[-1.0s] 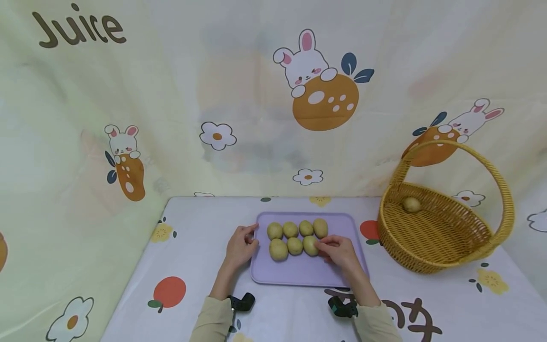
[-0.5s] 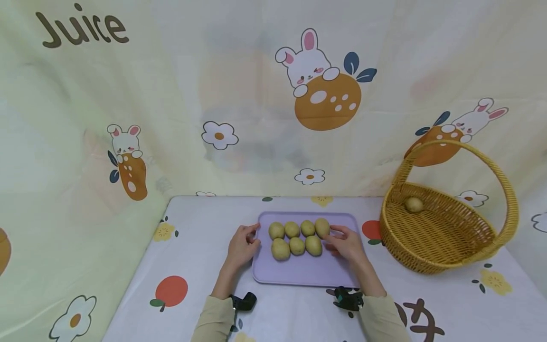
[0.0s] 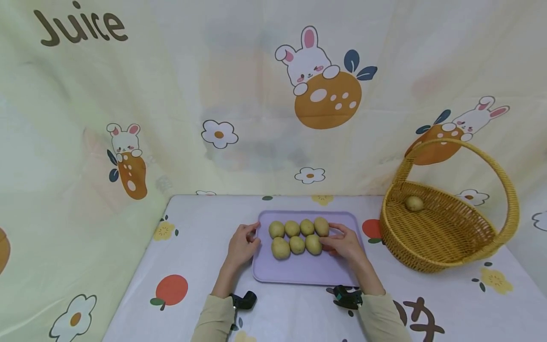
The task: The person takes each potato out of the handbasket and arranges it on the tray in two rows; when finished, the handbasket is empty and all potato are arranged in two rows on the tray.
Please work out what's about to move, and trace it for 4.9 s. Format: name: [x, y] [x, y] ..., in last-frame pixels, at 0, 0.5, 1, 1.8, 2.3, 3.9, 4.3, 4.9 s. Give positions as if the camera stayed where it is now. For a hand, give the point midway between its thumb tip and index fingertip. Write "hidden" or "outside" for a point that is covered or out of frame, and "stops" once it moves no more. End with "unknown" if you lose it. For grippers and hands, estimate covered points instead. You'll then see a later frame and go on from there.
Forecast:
small yellow potato: [415, 203] [415, 203] [415, 203] [415, 203] [413, 203] [411, 206] [398, 197] [373, 205]
right hand: [332, 230] [332, 230] [335, 230] [382, 199] [419, 189] [418, 203] [405, 195] [380, 204]

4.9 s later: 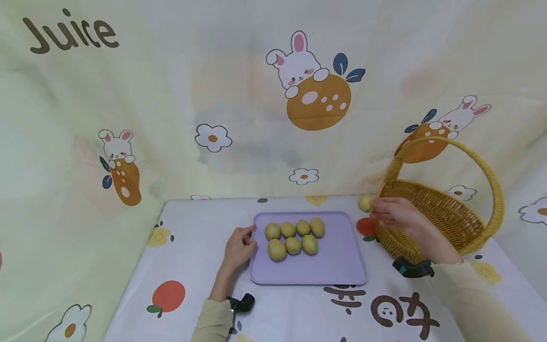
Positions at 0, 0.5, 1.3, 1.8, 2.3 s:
small yellow potato: [366, 203] [344, 218] [329, 242] [326, 243] hidden
right hand: [372, 202] [351, 217] [338, 238] [336, 238] unknown

